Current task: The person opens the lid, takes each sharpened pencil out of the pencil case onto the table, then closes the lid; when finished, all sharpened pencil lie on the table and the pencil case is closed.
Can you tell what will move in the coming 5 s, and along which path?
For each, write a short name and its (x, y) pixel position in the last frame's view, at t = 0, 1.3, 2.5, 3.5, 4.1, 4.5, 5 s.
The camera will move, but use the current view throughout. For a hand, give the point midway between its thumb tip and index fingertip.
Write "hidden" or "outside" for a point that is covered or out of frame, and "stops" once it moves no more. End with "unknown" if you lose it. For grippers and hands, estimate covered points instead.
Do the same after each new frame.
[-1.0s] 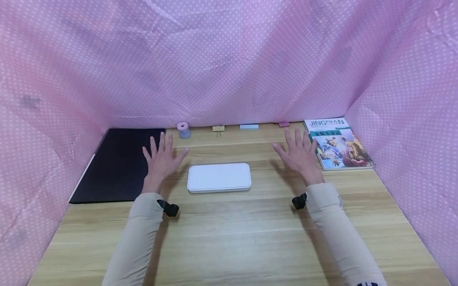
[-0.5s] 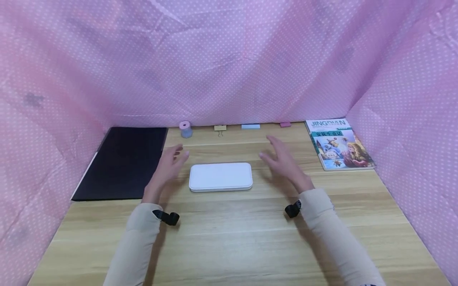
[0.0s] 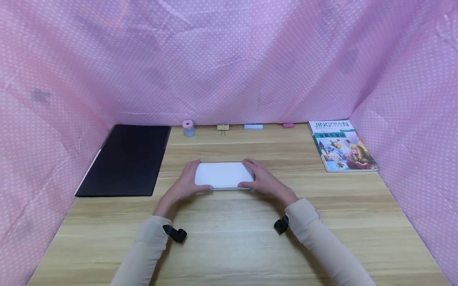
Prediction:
right hand: (239, 172) (239, 176) (239, 176) (240, 175) (248, 149) (248, 150) (234, 166)

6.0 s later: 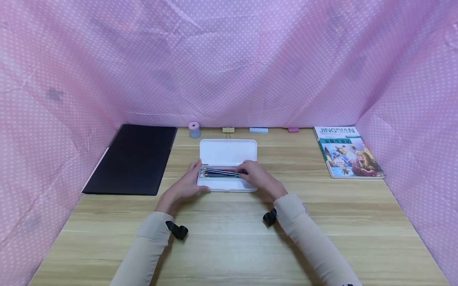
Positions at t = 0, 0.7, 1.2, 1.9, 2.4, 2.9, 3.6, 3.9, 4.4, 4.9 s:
dark blue striped pencil: (229, 172) (255, 165) (283, 171) (287, 174) stops
dark blue pencil: hidden hidden hidden hidden hidden hidden (227, 176) (243, 170) (280, 176) (288, 181)
right hand: (235, 175) (267, 169) (295, 173) (295, 172) (255, 170) (238, 178) (240, 178) (256, 174) (293, 179) (303, 183)

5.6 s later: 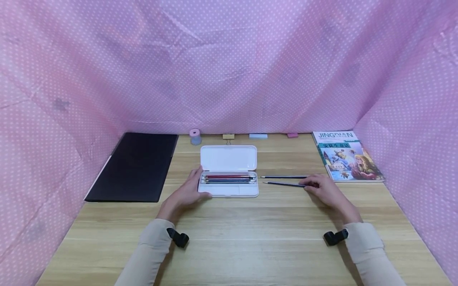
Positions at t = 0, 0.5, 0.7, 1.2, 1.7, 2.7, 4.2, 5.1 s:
dark pencil with white lettering: hidden hidden hidden hidden (230, 179) (291, 192) stops
right hand: (303, 186) (267, 176) (248, 178) (239, 179) (241, 179) (306, 197) (266, 179) (237, 185)

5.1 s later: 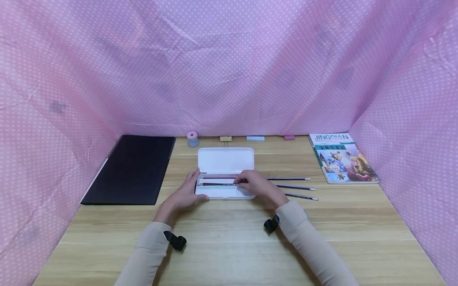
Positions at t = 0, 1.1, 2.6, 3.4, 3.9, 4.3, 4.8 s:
black pencil with white lettering: (222, 184) (284, 193) (294, 206) stops
right hand: (235, 186) (292, 196) (304, 198) (240, 184) (237, 187) (238, 187) (244, 185)

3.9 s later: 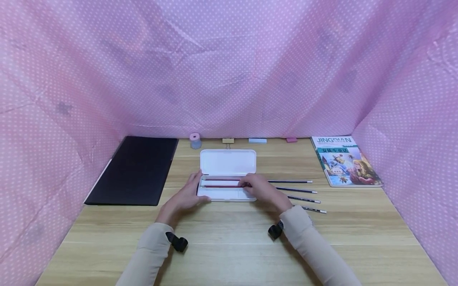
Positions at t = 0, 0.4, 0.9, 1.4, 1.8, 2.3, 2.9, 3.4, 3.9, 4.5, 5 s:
red striped pencil: (227, 187) (227, 187) (234, 184) (278, 195) (297, 216) stops
pink striped pencil with black eraser: hidden hidden (228, 186) (228, 186) (228, 186) (228, 186) (228, 186) (228, 186) (227, 187) (231, 184) (264, 188)
right hand: (239, 189) (240, 189) (246, 186) (290, 199) (310, 220) (311, 221) (280, 195) (238, 187) (236, 189) (243, 186) (277, 192)

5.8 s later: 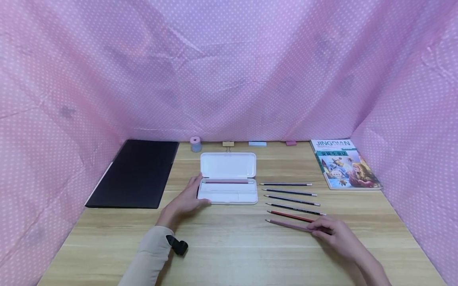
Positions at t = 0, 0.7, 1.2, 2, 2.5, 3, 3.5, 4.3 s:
pink striped pencil with black eraser: (296, 227) (295, 228) (308, 230) stops
teal and pink pencil: (228, 183) (228, 183) (228, 183) (227, 183) (231, 189) (232, 186) (253, 190) (297, 239)
right hand: (311, 233) (311, 233) (283, 201) (237, 187) (237, 189) (239, 188) (264, 195) (308, 246)

